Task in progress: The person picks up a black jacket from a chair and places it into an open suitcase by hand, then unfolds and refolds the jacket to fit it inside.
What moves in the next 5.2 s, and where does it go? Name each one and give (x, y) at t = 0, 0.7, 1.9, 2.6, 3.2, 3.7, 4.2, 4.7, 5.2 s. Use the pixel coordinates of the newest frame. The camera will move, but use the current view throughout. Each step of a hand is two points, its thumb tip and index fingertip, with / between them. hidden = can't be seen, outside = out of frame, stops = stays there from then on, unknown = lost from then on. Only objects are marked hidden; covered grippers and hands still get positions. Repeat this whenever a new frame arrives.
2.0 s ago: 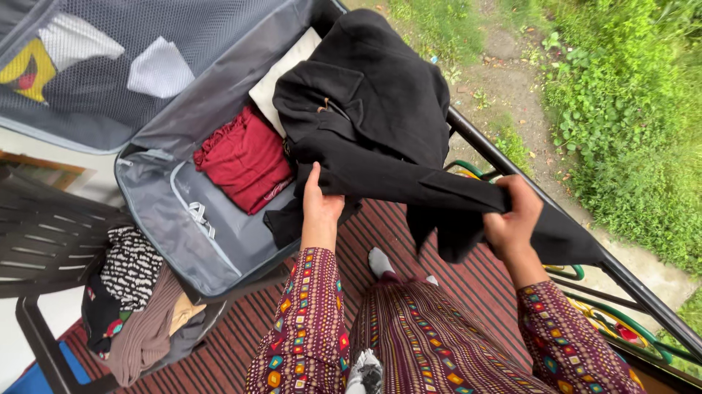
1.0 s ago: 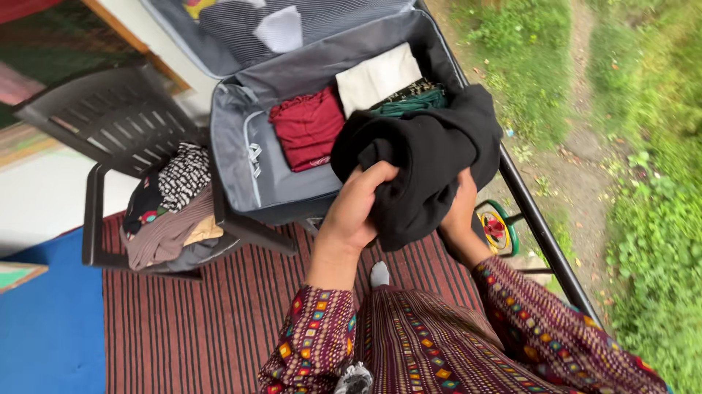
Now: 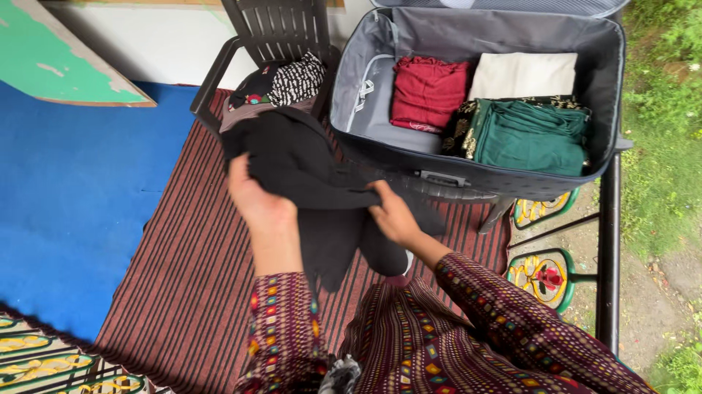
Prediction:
black jacket: (313, 192) (376, 157) (405, 151) (455, 147) (448, 108) (442, 142) (452, 137) (461, 110) (460, 115)
left hand: (247, 147)/(251, 134) (306, 109)/(316, 99) (355, 87)/(361, 84) (335, 74)/(348, 83) (354, 44)/(358, 60) (374, 97)/(368, 94) (477, 90)/(474, 90) (567, 97)/(569, 70) (564, 93)/(564, 82)
right hand: (373, 206)/(369, 184) (530, 213)/(534, 214) (497, 185)/(506, 167) (642, 123)/(644, 125) (565, 66)/(593, 42) (520, 159)/(532, 150) (541, 154)/(548, 142) (566, 103)/(575, 92) (570, 95)/(583, 76)

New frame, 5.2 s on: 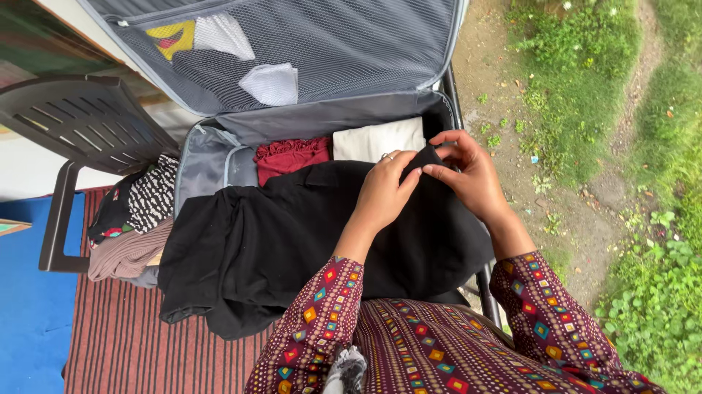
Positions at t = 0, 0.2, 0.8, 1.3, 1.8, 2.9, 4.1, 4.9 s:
black jacket: (318, 232) (314, 236) (306, 232) (327, 220) (291, 210) (334, 218) (333, 241) (318, 237)
left hand: (418, 170)/(415, 154) (414, 172)/(419, 157) (395, 153)/(389, 145) (317, 130)/(320, 123) (202, 125)/(204, 116) (482, 176)/(477, 158) (441, 222)/(435, 211) (419, 208)/(419, 201)
right hand: (425, 168)/(432, 142) (422, 178)/(423, 150) (411, 182)/(408, 171) (428, 189)/(427, 179) (352, 236)/(349, 187) (483, 182)/(486, 174) (517, 193)/(506, 188) (418, 215)/(416, 196)

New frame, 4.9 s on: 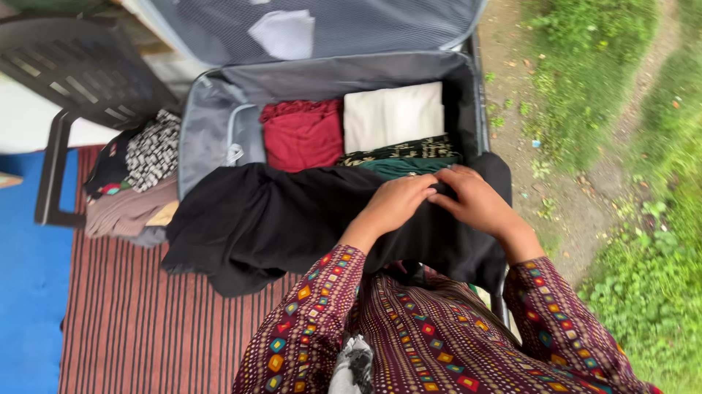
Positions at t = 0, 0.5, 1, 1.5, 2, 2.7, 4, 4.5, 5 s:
black jacket: (327, 217) (350, 217) (349, 215) (338, 217) (320, 237) (343, 290) (363, 194) (375, 205) (361, 187)
left hand: (433, 191)/(433, 185) (354, 199)/(353, 184) (319, 199)/(314, 182) (285, 177)/(288, 170) (237, 204)/(226, 195) (218, 288)/(194, 290) (283, 136)/(264, 136) (312, 154)/(304, 149) (493, 155)/(501, 103)
right hand: (432, 199)/(431, 178) (450, 186)/(452, 177) (473, 190)/(481, 188) (499, 216)/(507, 212) (495, 245)/(502, 234) (488, 286)/(486, 278) (443, 128)/(454, 123) (489, 163)/(534, 143) (498, 170)/(502, 151)

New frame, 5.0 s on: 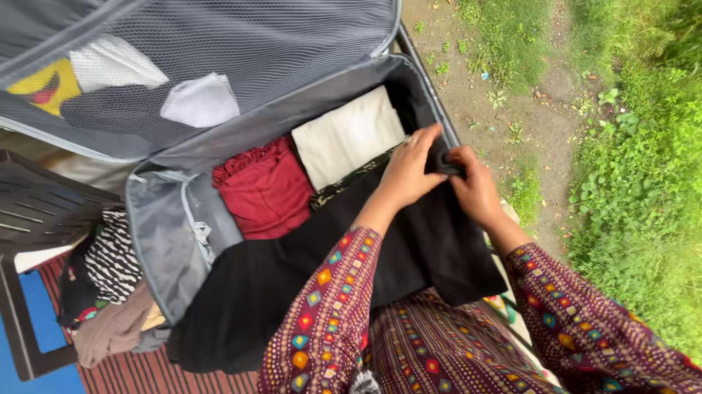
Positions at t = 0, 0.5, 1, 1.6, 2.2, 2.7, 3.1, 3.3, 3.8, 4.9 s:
black jacket: (329, 241) (383, 242) (357, 238) (338, 264) (334, 273) (308, 280) (334, 266) (328, 268) (330, 264) (326, 317)
left hand: (443, 173)/(433, 121) (435, 148)/(441, 135) (451, 142)/(456, 127) (479, 201)/(481, 181) (485, 253)/(478, 231) (345, 249)/(341, 234) (256, 275)/(232, 278) (256, 272)/(227, 265) (299, 248)/(294, 216) (220, 348)/(204, 338)
right hand: (453, 175)/(451, 156) (490, 216)/(485, 196) (481, 213)/(483, 201) (458, 223)/(455, 207) (468, 216)/(465, 205) (467, 204)/(466, 192) (471, 191)/(482, 174) (474, 187)/(509, 166) (379, 225)/(366, 211) (428, 267)/(419, 252)

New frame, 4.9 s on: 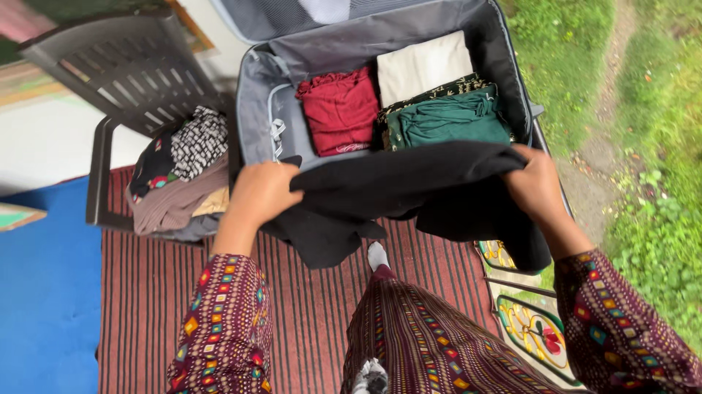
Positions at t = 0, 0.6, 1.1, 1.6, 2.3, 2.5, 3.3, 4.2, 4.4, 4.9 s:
black jacket: (400, 192) (407, 128) (391, 112) (392, 143) (390, 119) (393, 119) (397, 136) (395, 117) (395, 118) (395, 125)
left hand: (301, 196)/(290, 183) (236, 42)/(236, 49) (304, 36)/(305, 33) (317, 113)/(323, 109) (464, 88)/(471, 63) (457, 95)/(467, 72) (488, 108)/(512, 74) (495, 94)/(494, 42) (481, 99)/(478, 61) (468, 99)/(466, 82)
right hand: (502, 165)/(495, 154) (587, 27)/(585, 13) (535, 18)/(533, 12) (486, 147)/(470, 132) (485, 87)/(477, 67) (527, 94)/(520, 72) (535, 87)/(499, 104) (486, 98)/(497, 91) (495, 100)/(490, 84) (514, 90)/(516, 80)

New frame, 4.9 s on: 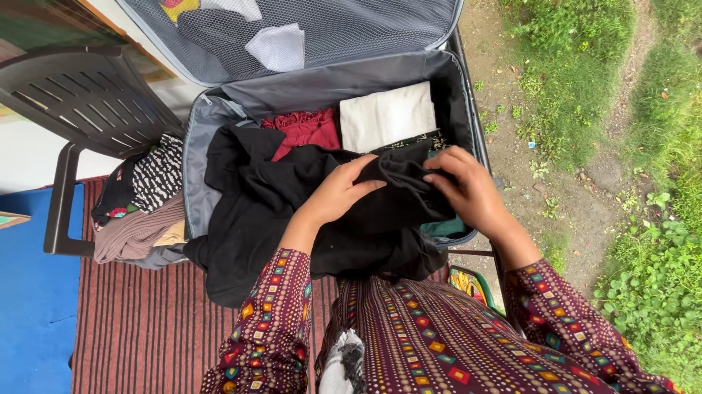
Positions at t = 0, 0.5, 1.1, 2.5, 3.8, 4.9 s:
black jacket: (307, 208) (306, 209) (308, 207) (402, 157) (367, 198) (367, 182)
left hand: (383, 183)/(386, 162) (394, 178)/(397, 163) (414, 164)/(420, 151) (371, 87)/(369, 84) (424, 198)/(431, 191) (267, 164)/(269, 157)
right hand: (429, 177)/(431, 166) (437, 172)/(444, 159) (419, 201)/(437, 179) (582, 90)/(600, 80) (493, 172)/(489, 163) (323, 231)/(323, 216)

